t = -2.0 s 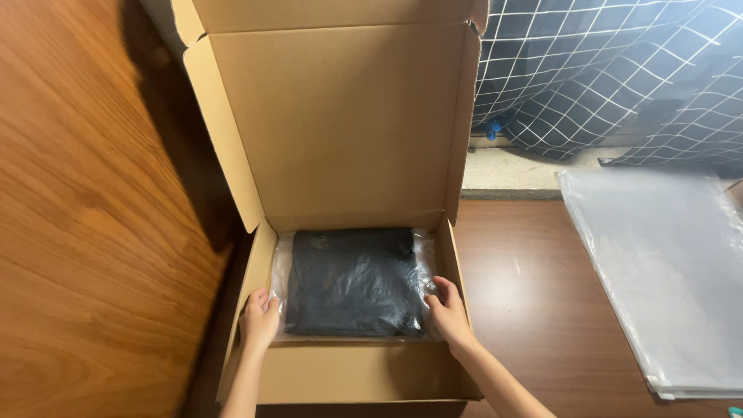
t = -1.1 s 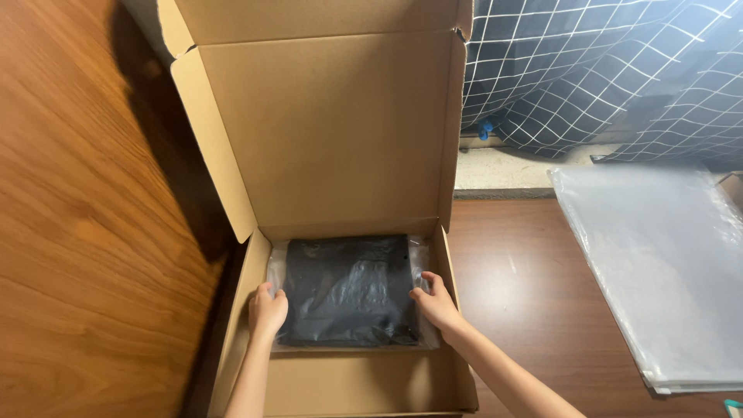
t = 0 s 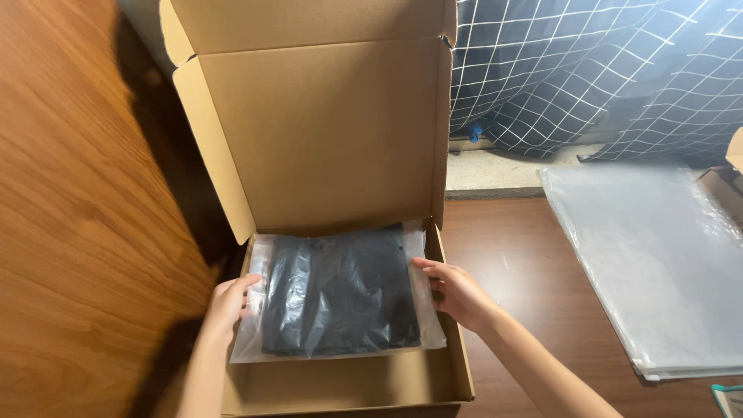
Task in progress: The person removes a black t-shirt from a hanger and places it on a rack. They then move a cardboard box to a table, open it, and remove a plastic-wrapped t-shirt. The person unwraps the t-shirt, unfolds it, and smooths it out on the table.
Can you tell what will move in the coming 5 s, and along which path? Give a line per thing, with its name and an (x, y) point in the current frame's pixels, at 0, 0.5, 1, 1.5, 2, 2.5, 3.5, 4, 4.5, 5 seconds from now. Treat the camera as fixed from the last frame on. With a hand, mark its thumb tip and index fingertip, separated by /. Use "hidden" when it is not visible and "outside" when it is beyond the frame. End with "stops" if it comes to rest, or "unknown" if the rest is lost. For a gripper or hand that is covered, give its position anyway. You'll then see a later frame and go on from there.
brown cardboard mailer box: (339, 223) (339, 223) (339, 223) (339, 223) (339, 223) (339, 223) (332, 229) (319, 254) (315, 367) (337, 391)
black t-shirt in clear plastic zip bag: (339, 291) (454, 304) (586, 305) (558, 291) (552, 290) (559, 307) stops
left hand: (257, 275)/(253, 281) (321, 277)/(340, 276) (494, 279)/(490, 280) (485, 274)/(480, 278) (490, 272)/(462, 262) (365, 263)/(329, 230) (251, 234)/(213, 210) (188, 245)/(142, 213) (103, 382)/(111, 315) outside
right hand: (424, 272)/(412, 260) (578, 273)/(547, 264) (699, 279)/(678, 276) (639, 264)/(625, 264) (646, 271)/(634, 261) (576, 242)/(571, 223) (432, 217)/(452, 192) (448, 237)/(472, 195) (508, 343)/(514, 281) outside/(491, 403)

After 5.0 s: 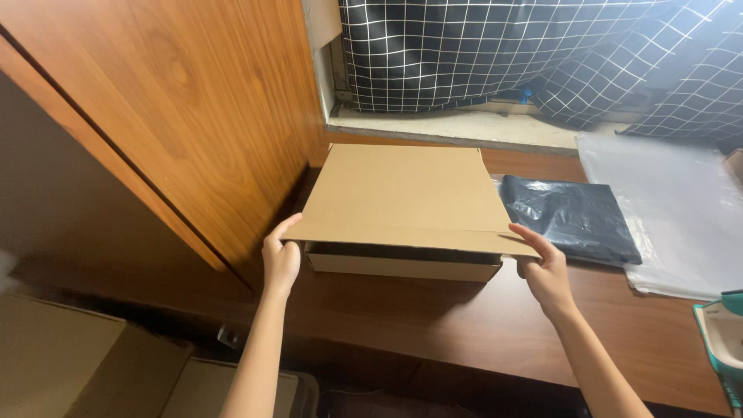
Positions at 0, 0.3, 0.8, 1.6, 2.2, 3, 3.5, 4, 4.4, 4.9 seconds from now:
brown cardboard mailer box: (404, 209) (403, 212) (403, 214) (409, 204) (420, 200) (420, 201) (424, 200) (421, 201) (421, 203) (414, 210)
left hand: (291, 253)/(303, 212) (291, 270)/(304, 232) (293, 283)/(308, 253) (294, 247)/(300, 207) (294, 218)/(308, 212) (299, 217)/(307, 209) (275, 204)/(292, 181) (289, 220)/(280, 177) (297, 228)/(284, 198) (299, 210)/(278, 237)
right hand: (521, 263)/(513, 220) (518, 285)/(505, 245) (507, 295)/(493, 264) (526, 261)/(521, 225) (564, 217)/(560, 191) (561, 214)/(562, 188) (568, 240)/(553, 197) (554, 229)/(570, 190) (540, 235)/(554, 208) (530, 231)/(523, 229)

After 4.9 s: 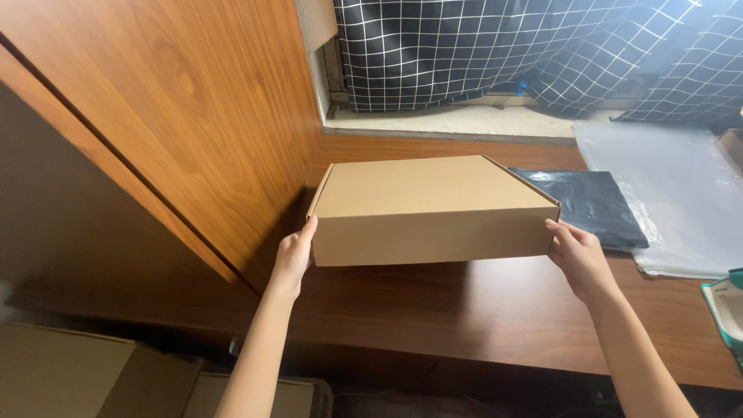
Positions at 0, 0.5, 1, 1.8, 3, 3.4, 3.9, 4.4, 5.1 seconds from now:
brown cardboard mailer box: (427, 209) (426, 221) (421, 220) (383, 307) (142, 400) (95, 388) (86, 401) (44, 398) (41, 403)
left hand: (315, 217)/(294, 247) (323, 245)/(330, 248) (329, 286)/(334, 291) outside outside outside outside outside outside
right hand: (549, 223)/(539, 222) (532, 224)/(525, 235) (546, 240)/(537, 246) (573, 367)/(544, 361) outside (148, 376)/(171, 356) (89, 373)/(108, 368) (26, 387)/(72, 363) (3, 388)/(69, 358)

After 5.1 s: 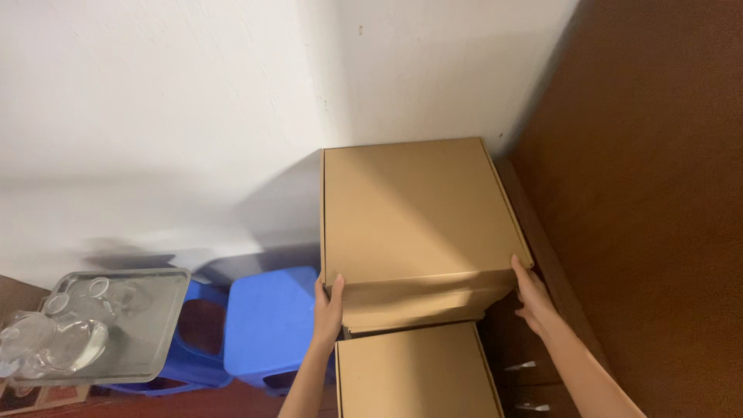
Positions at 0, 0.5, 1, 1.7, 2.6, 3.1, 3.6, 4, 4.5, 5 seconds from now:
brown cardboard mailer box: (418, 217) (418, 213) (432, 204) (432, 204) (432, 204) (432, 204) hidden hidden hidden hidden
left hand: (338, 277)/(327, 271) (343, 273)/(316, 262) (401, 283)/(413, 266) outside outside outside outside outside outside outside
right hand: (514, 256)/(524, 266) (541, 258)/(552, 267) (672, 311)/(658, 356) outside unknown

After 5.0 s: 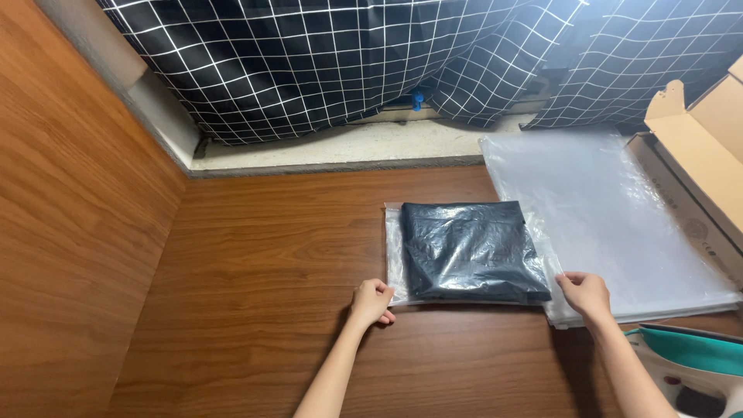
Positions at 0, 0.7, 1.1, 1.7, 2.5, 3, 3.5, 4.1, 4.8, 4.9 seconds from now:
black t-shirt in clear plastic zip bag: (471, 252) (398, 229) (380, 218) (379, 218) (382, 215) (384, 208) (385, 237) (387, 258) stops
left hand: (391, 292)/(393, 296) (314, 263)/(315, 267) (301, 255)/(299, 259) (313, 267)/(312, 253) (313, 255)/(315, 248) (309, 227)/(305, 244) (313, 248)/(316, 251) (318, 322)/(322, 318) (341, 388)/(355, 361) (371, 386)/(384, 364)
right hand: (560, 276)/(564, 277) (474, 250)/(480, 250) (454, 233)/(462, 233) (453, 241)/(459, 246) (458, 245)/(453, 244) (466, 209)/(463, 226) (453, 231)/(455, 240) (475, 317)/(468, 315) (495, 353)/(495, 370) (494, 354)/(499, 373)

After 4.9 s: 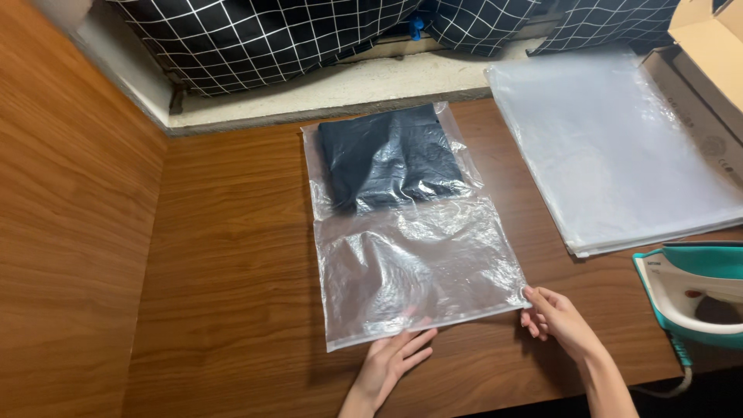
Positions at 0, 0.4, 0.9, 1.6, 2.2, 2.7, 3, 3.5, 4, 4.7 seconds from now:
black t-shirt in clear plastic zip bag: (401, 207) (402, 208) (408, 208) (414, 213) (413, 217) (413, 221) (413, 223) (403, 227) (369, 231) (362, 229)
left hand: (409, 331)/(415, 310) (519, 315)/(518, 313) (527, 310)/(528, 317) (462, 317)/(467, 329) (379, 332)/(388, 336) (321, 346)/(355, 347) (412, 331)/(434, 342) (396, 306)/(399, 291) (294, 321)/(296, 300) (333, 242)/(343, 234)
right hand: (524, 289)/(529, 307) (523, 297)/(530, 316) (528, 300)/(534, 321) (534, 299)/(544, 321) (533, 302)/(544, 323) (521, 310)/(515, 297) (502, 306)/(503, 318) (475, 334)/(469, 337) (494, 225)/(485, 227) (445, 148)/(443, 147)

